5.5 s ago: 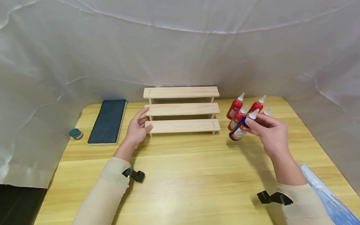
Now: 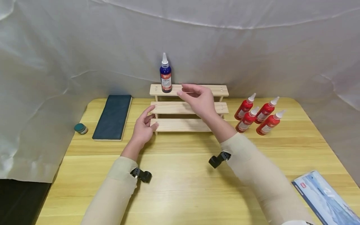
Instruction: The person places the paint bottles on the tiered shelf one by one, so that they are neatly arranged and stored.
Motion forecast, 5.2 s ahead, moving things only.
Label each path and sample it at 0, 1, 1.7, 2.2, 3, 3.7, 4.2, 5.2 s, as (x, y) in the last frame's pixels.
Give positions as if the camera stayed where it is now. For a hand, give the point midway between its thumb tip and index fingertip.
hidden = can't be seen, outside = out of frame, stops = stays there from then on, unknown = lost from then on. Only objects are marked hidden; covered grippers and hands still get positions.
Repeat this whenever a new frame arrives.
red paint bottle: (246, 121) (246, 121) (246, 121) (246, 121) (246, 121) (246, 122) (247, 118) (239, 95)
right hand: (181, 89) (218, 115) (251, 124) (262, 117) (252, 113) (251, 113) (254, 109) (246, 83)

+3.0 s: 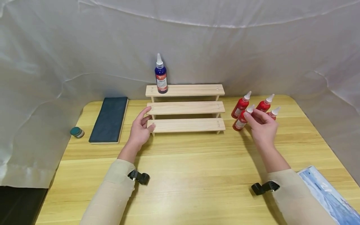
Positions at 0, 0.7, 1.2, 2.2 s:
red paint bottle: (242, 119) (242, 120) (242, 116) (233, 93)
right hand: (248, 111) (247, 111) (250, 107) (241, 82)

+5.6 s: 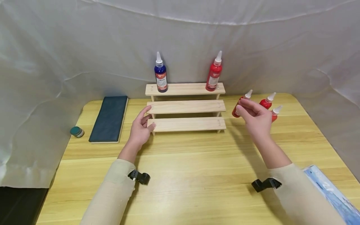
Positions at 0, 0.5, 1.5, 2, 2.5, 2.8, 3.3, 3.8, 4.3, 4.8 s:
orange-red paint bottle: (272, 116) (272, 116) (272, 116) (266, 120) (265, 121) (265, 122) (264, 122) (262, 122) (254, 118) (241, 111)
right hand: (240, 104) (261, 117) (281, 113) (273, 112) (271, 113) (271, 114) (270, 114) (269, 112) (262, 109) (248, 102)

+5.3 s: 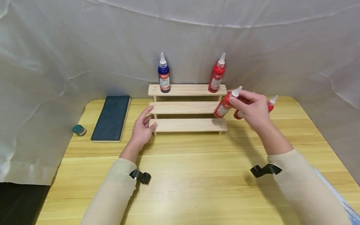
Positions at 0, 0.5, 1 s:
orange-red paint bottle: (226, 104) (204, 98) (185, 96)
right hand: (231, 95) (208, 88) (186, 86)

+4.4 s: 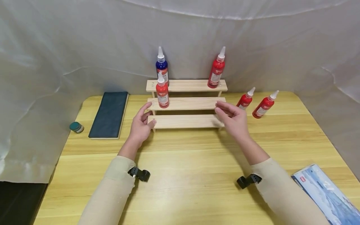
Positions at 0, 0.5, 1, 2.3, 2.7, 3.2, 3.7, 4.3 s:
red paint bottle: (245, 101) (245, 101) (245, 101) (242, 104) (242, 105) (244, 102) (241, 96) (227, 91)
right hand: (218, 106) (239, 109) (254, 103) (245, 96) (245, 96) (249, 92) (247, 85) (233, 78)

